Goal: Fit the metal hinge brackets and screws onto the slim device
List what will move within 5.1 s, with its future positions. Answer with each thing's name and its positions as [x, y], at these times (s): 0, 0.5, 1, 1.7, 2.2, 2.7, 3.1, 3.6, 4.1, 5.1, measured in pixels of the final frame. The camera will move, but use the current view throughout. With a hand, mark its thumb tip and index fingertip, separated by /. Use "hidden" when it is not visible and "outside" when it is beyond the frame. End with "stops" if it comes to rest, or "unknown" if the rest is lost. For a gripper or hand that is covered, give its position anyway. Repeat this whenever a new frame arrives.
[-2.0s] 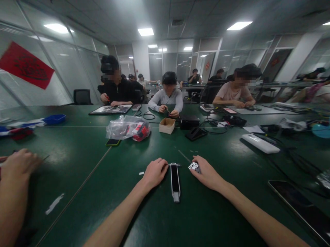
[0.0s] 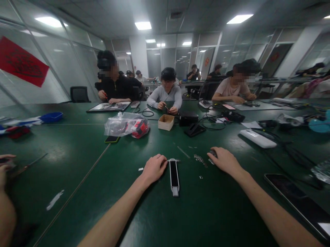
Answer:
right hand: [208, 153]/[210, 150] [206, 155]/[206, 153] [205, 162]/[203, 163] [203, 159]/[200, 159] [201, 161]/[199, 161] [198, 159]/[198, 161] [184, 160]/[183, 163] [181, 162]/[180, 162] [180, 163]/[178, 162] [210, 164]/[208, 166]

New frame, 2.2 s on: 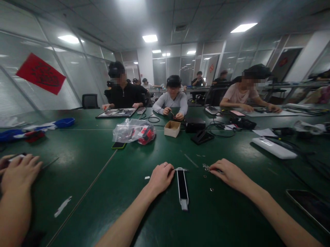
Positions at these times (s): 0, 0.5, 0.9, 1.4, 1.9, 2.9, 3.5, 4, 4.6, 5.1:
left hand: [174, 171]/[174, 172] [173, 171]/[174, 172] [174, 171]/[174, 172] [174, 171]/[174, 172] [175, 171]/[175, 172] [176, 171]/[175, 173] [175, 172]/[175, 173] [181, 173]/[182, 171] [188, 180]/[188, 179] [174, 171]/[176, 168]
right hand: [211, 172]/[208, 172] [208, 169]/[208, 171] [192, 171]/[191, 173] [190, 172]/[189, 172] [188, 173]/[186, 172] [221, 176]/[219, 177] [218, 176]/[220, 180] [193, 177]/[191, 181] [189, 178]/[188, 182] [194, 173]/[191, 173]

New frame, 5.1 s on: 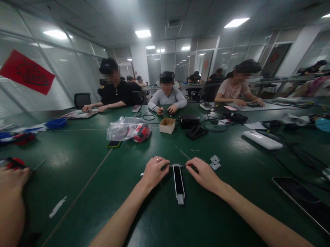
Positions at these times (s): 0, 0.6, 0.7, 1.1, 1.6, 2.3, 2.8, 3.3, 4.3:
right hand: [187, 167]/[186, 168] [187, 168]/[185, 168] [186, 168]/[184, 168] [185, 167]/[184, 168] [185, 167]/[184, 169] [185, 167]/[183, 168] [185, 168]/[183, 168] [200, 159]/[198, 159] [210, 168]/[211, 171]

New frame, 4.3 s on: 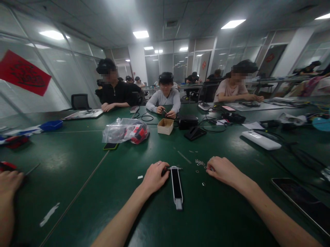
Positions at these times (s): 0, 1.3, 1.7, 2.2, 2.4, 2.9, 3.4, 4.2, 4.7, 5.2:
left hand: [168, 171]/[170, 168] [179, 177]/[180, 174] [178, 173]/[178, 172] [179, 173]/[179, 172] [178, 172]/[178, 171] [166, 168]/[167, 166] [167, 170]/[168, 169] stops
right hand: [209, 170]/[209, 173] [181, 173]/[179, 176] [180, 171]/[180, 175] [180, 171]/[179, 174] [181, 169]/[180, 173] [186, 168]/[184, 169] [184, 169]/[182, 170] [184, 168]/[181, 169] [184, 168]/[182, 169] [206, 159]/[204, 160]

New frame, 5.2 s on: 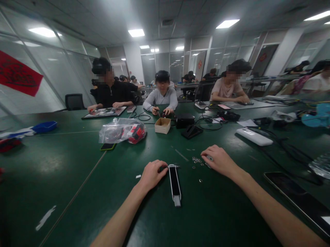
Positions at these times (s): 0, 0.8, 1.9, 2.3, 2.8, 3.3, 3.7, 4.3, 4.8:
right hand: [203, 156]/[201, 157] [198, 161]/[198, 162] [182, 166]/[181, 167] [181, 167]/[180, 168] [180, 167]/[180, 168] [179, 167]/[178, 167] stops

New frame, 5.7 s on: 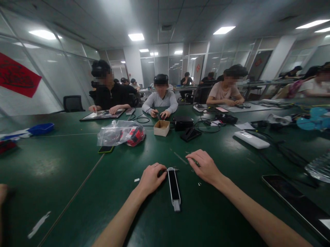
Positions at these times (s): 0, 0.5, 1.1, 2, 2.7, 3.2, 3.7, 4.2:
right hand: [189, 160]/[186, 159] [204, 186]/[200, 182] [204, 188]/[202, 187] [186, 182]/[183, 183] unknown

